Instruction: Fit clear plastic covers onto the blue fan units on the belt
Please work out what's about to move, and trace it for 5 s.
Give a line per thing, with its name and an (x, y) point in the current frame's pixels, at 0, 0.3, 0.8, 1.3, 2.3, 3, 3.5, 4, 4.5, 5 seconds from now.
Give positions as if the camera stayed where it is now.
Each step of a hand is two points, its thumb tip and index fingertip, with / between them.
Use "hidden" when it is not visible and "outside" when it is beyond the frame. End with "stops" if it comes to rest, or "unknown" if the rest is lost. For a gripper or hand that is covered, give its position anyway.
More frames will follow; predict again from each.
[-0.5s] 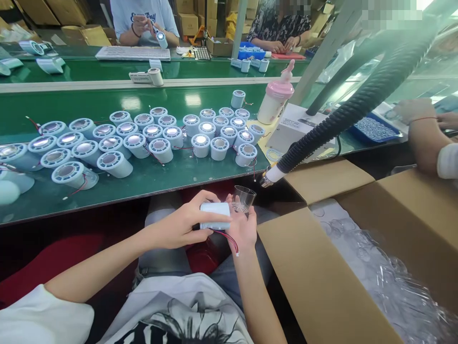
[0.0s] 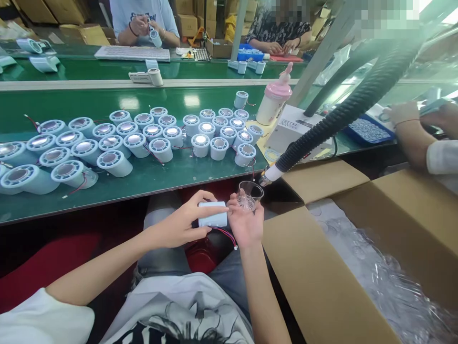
light blue fan unit with red wire: (213, 214) (214, 220) (198, 217) (183, 217) (173, 243) (191, 271) (195, 242) (190, 239) (238, 229) (266, 249)
clear plastic cover: (249, 196) (248, 195) (247, 199) (240, 217) (234, 227) (231, 224) (256, 189) (255, 189) outside hidden
left hand: (206, 227)/(228, 212) (205, 235)/(226, 238) (199, 232)/(204, 202) (184, 199)/(191, 214) (178, 232)/(192, 235) (191, 268)/(201, 258) (202, 231)/(203, 233) (196, 225)/(201, 227) (246, 227)/(253, 234) (274, 245)/(283, 260)
right hand: (252, 199)/(243, 190) (250, 196)/(245, 188) (255, 200)/(251, 192) (245, 229)/(251, 202) (237, 243)/(241, 220) (234, 238)/(240, 223) (252, 199)/(262, 188) (251, 200)/(263, 188) outside outside

